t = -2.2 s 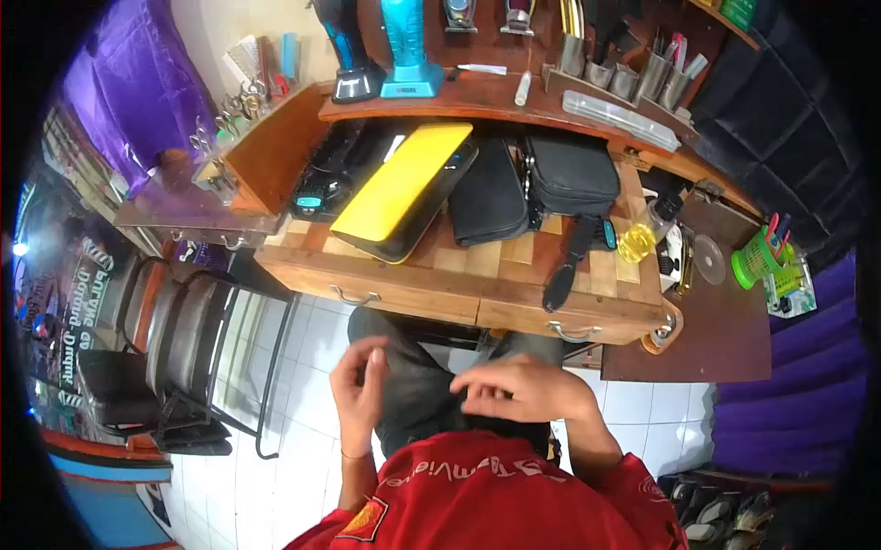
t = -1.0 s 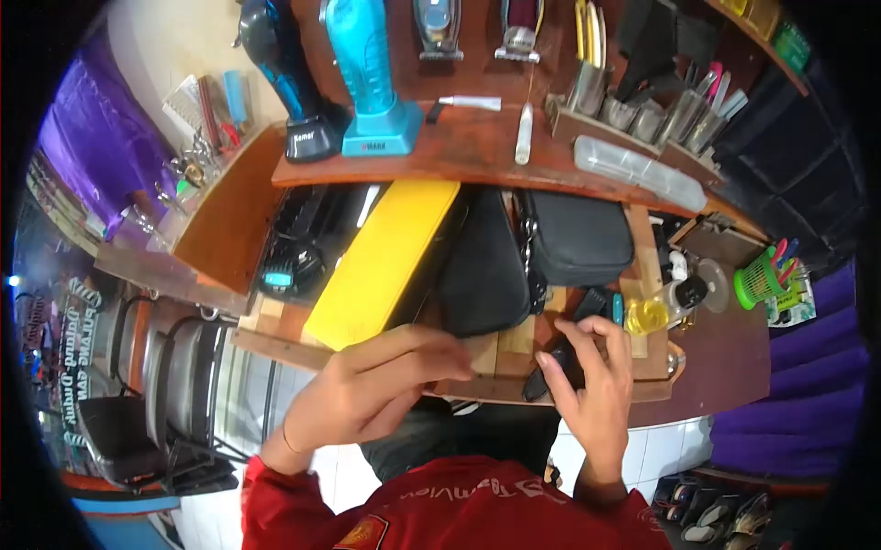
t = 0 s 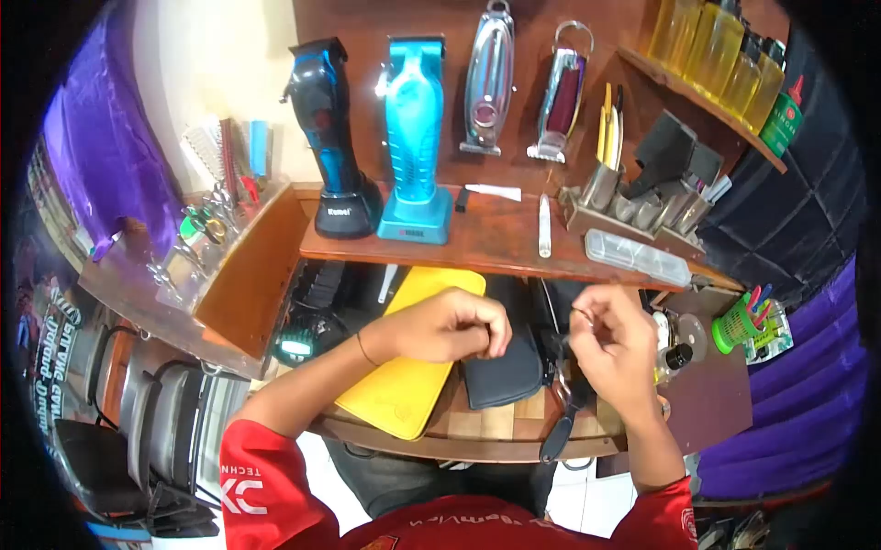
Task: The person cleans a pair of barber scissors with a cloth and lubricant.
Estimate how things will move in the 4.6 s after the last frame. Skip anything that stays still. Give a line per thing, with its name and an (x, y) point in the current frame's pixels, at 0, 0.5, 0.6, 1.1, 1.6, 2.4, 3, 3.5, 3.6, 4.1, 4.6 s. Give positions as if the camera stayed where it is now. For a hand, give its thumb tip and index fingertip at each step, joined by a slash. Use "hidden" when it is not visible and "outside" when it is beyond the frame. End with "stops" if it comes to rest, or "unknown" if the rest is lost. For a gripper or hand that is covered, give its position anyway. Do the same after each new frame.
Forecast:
silver barber scissors: (556, 322) (537, 278) (533, 270) (485, 279) (482, 269) (499, 309) (495, 291) (499, 304) (500, 292) (459, 267) (484, 295)
black cleaning brush: (567, 417) (567, 417) (567, 417) (567, 417) (584, 410) (540, 271) (515, 309) (534, 307) (530, 294) (480, 275) (526, 275)
left hand: (484, 343)/(485, 354) (512, 338)/(505, 346) (513, 333)/(521, 327) (489, 294)/(502, 296) (485, 284)/(497, 299) (499, 320)/(496, 335) (488, 304)/(489, 317) (499, 320)/(500, 336) (494, 308)/(495, 326) (459, 286)/(472, 297) (475, 305)/(490, 315)
right hand: (580, 315)/(583, 309) (614, 243)/(616, 242) (614, 248)/(620, 243) (493, 353)/(502, 309) (579, 415)/(591, 386) (550, 299)/(553, 262) (526, 314)/(524, 292) (539, 324)/(539, 305) (540, 314)/(541, 289) (502, 296)/(502, 268) (531, 299)/(535, 269)

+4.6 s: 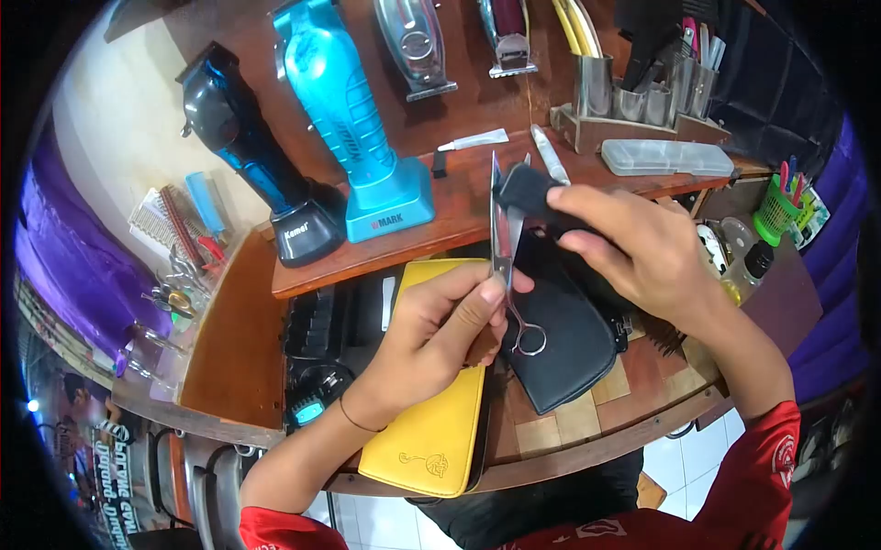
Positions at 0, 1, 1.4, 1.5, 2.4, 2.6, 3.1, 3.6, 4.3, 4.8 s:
silver barber scissors: (502, 265) (497, 263) (504, 282) (492, 276) (492, 292) (498, 288) (486, 278) (475, 283) (480, 287) (465, 287)
black cleaning brush: (548, 206) (529, 241) (544, 231) (526, 243) (534, 236) (506, 269) (580, 198) (514, 239) (507, 242) (478, 342)
brown cleaning cloth: hidden (454, 315) (462, 323) (459, 319) (463, 348) (469, 350) (459, 353) (456, 337) (458, 327) (432, 349)
left hand: (495, 282)/(521, 288) (423, 231)/(524, 264) (427, 233)/(526, 274) (426, 233)/(513, 267) (474, 268)/(513, 290) (485, 282)/(523, 282) (480, 288)/(514, 273) (502, 321)/(478, 274) (512, 341)/(485, 273) (367, 232)/(489, 272)
right hand: (567, 248)/(557, 201) (564, 279)/(535, 224) (564, 264)/(542, 206) (557, 280)/(527, 224) (563, 264)/(535, 218) (551, 296)/(513, 258) (585, 237)/(568, 172) (555, 280)/(529, 224) (549, 282)/(516, 224) (534, 363)/(482, 342)

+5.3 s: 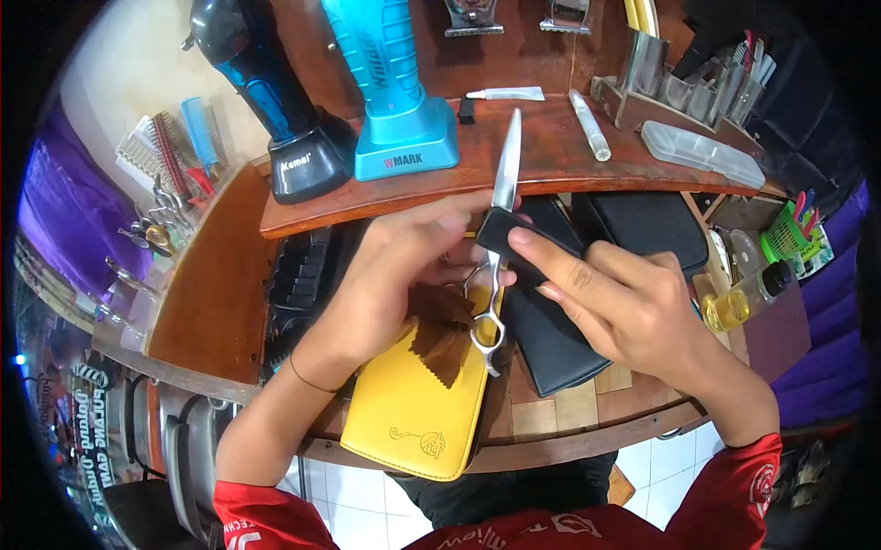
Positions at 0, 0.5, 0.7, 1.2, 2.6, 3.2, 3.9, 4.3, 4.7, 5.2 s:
silver barber scissors: (501, 213) (502, 221) (504, 217) (502, 198) (460, 185) (459, 175) (454, 306) (478, 306) (491, 306) (509, 307)
black cleaning brush: (526, 247) (525, 282) (510, 269) (528, 244) (565, 305) (571, 336) stops
brown cleaning cloth: (440, 334) (434, 385) stops
small white lubricant tube: (511, 94) (511, 94) (511, 94) (511, 94) (511, 94) (510, 106) (599, 191) (590, 235) (552, 283) (524, 280)
tiny white tube cap: (475, 95) (475, 95) (475, 95) (475, 95) (475, 95) (505, 121) (549, 168) (535, 233) (504, 305) hidden
left hand: (449, 210)/(498, 212) (478, 215)/(510, 195) (474, 215)/(510, 199) (455, 199)/(493, 196) (457, 211)/(456, 156) (462, 215)/(460, 157) (442, 337)/(439, 304) (472, 327)/(487, 284) (514, 326)/(513, 290) (490, 298)/(479, 296)
right hand: (563, 291)/(528, 235) (566, 318)/(506, 293) (549, 301)/(520, 240) (556, 284)/(531, 217) (561, 327)/(563, 262) (515, 109)/(518, 97) (596, 200)/(592, 171) (594, 242)/(593, 218) (566, 289)/(561, 264) (556, 289)/(546, 261)

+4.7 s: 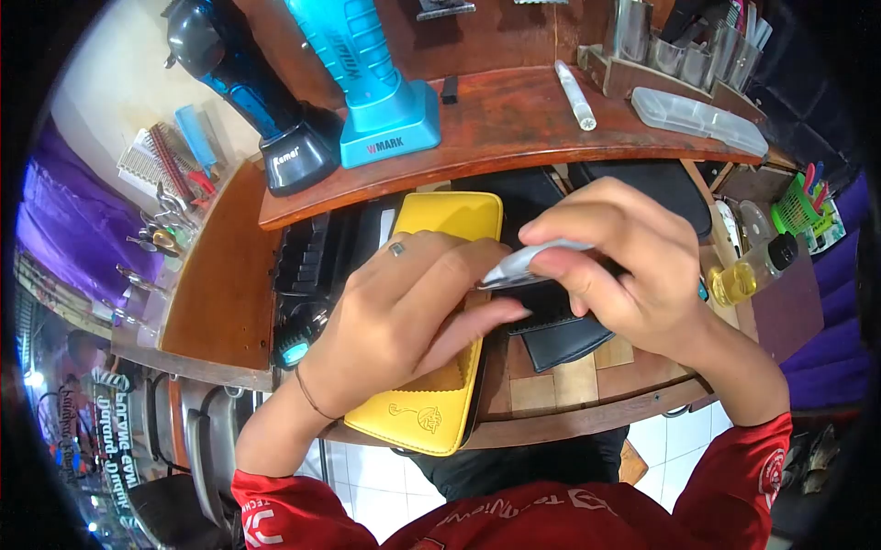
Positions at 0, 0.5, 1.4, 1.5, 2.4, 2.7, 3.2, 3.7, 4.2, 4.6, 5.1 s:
silver barber scissors: (478, 282) (494, 283) (458, 284) (459, 288) (442, 305) (461, 314) (472, 312) stops
small white lubricant tube: (537, 257) (508, 256) (566, 230) (573, 233) (515, 273) (531, 294) (521, 321) (512, 322) (520, 358) (513, 368) (515, 358)
tiny white tube cap: (489, 280) hidden hidden hidden (419, 220) (444, 231) (473, 274) (465, 280) stops
left hand: (499, 301)/(495, 266) (474, 274)/(465, 273) (417, 250)/(403, 282) (435, 247)/(421, 267) (409, 232)/(428, 249) (434, 255)/(441, 254) (459, 292)/(463, 271) (461, 297)/(463, 276) stops
right hand: (548, 262)/(539, 238) (541, 263)/(523, 235) (565, 237)/(562, 225) (566, 240)/(566, 231) (509, 279)/(514, 260) (524, 295)/(519, 278) (514, 338)/(501, 311) (503, 339)/(505, 312) (514, 380)/(511, 345) (509, 394)/(507, 362) (509, 376)/(505, 349)

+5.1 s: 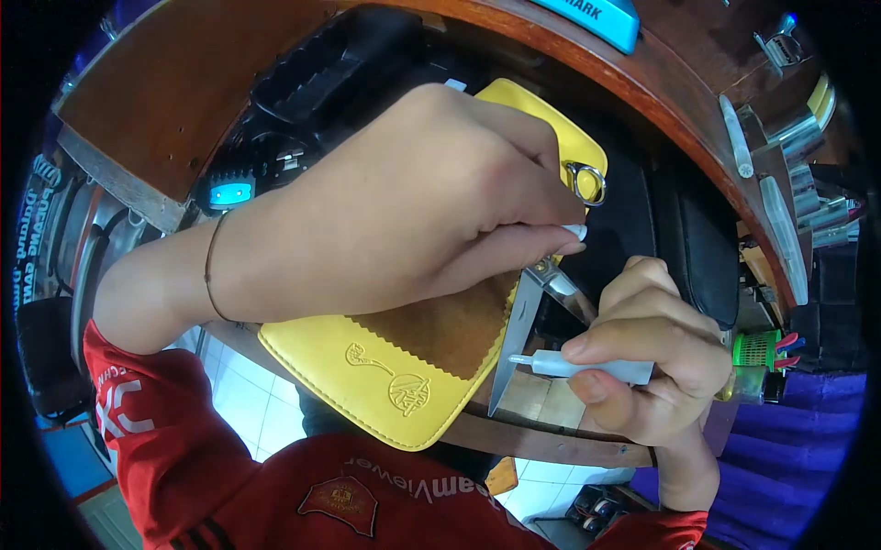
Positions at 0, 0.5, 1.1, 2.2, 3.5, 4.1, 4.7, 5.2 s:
silver barber scissors: (541, 269) (541, 269) (554, 266) (555, 280) (548, 283) (531, 299) (523, 316) (579, 305)
small white lubricant tube: (589, 366) (608, 312) (678, 244) (637, 281) (633, 239) (631, 237) (631, 238) (641, 220)
tiny white tube cap: (575, 232) (580, 222) (599, 205) (601, 256) (612, 223) (608, 220) (609, 221) (618, 199)
left hand: (546, 250)/(563, 223) (552, 250)/(563, 219) (559, 208)/(596, 196) (556, 288)/(572, 237) (493, 302)/(534, 250) (491, 328)/(524, 282) (496, 373)/(524, 319) (532, 323)/(567, 272)
right hand: (561, 382)/(576, 344) (590, 320)/(598, 293) (676, 267)/(682, 225) (635, 313)/(657, 270) (644, 264)/(648, 233) (643, 264)/(645, 233) (641, 264)/(645, 233) (655, 241)/(653, 207)

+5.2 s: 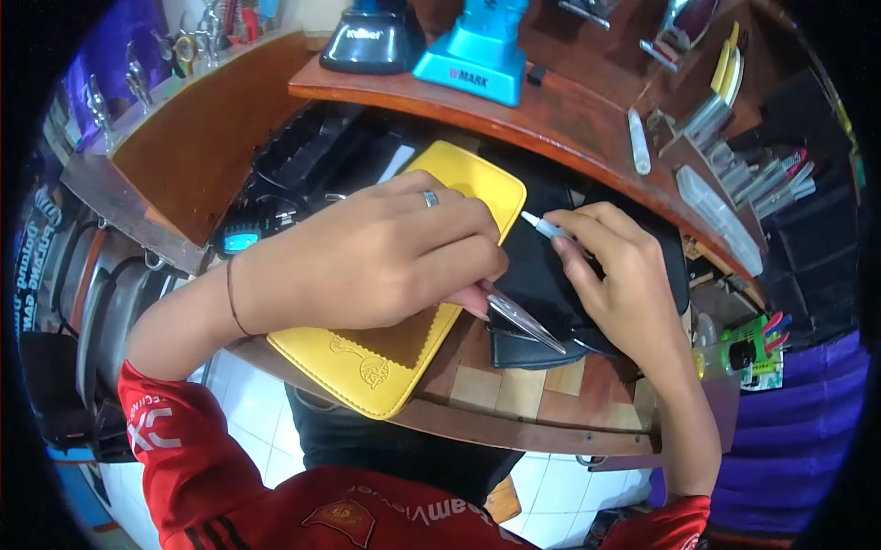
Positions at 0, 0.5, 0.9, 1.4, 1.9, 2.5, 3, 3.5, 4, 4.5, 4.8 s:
silver barber scissors: (491, 296) (464, 282) (433, 264) (434, 266) (437, 267) (472, 346) stops
brown cleaning cloth: (392, 337) (317, 337) (328, 317) stops
small white lubricant tube: (553, 231) (566, 224) (563, 230) (567, 227) (582, 249) (549, 320) (548, 316) (514, 304) (517, 307) (525, 346) (557, 277)
tiny white tube cap: (531, 219) (545, 208) (540, 217) (546, 211) (553, 239) hidden hidden hidden hidden (472, 209) (480, 244)
left hand: (460, 315)/(476, 272) (458, 288)/(459, 264) (402, 229)/(408, 211) (397, 242)/(433, 209) (395, 242)/(412, 217) (475, 342)/(485, 291) (454, 189)/(433, 187) (465, 227)/(450, 212) (466, 234)/(453, 220) (459, 228)/(451, 210) (469, 270)/(489, 240)
right hand: (569, 246)/(561, 219) (586, 238)/(572, 214) (581, 246)/(571, 220) (587, 243)/(576, 218) (602, 255)/(580, 231) (529, 351)/(555, 293) (522, 337)/(542, 299) (502, 308)/(507, 290) (498, 311)/(506, 287) (518, 343)/(523, 322) (555, 294)/(557, 257)

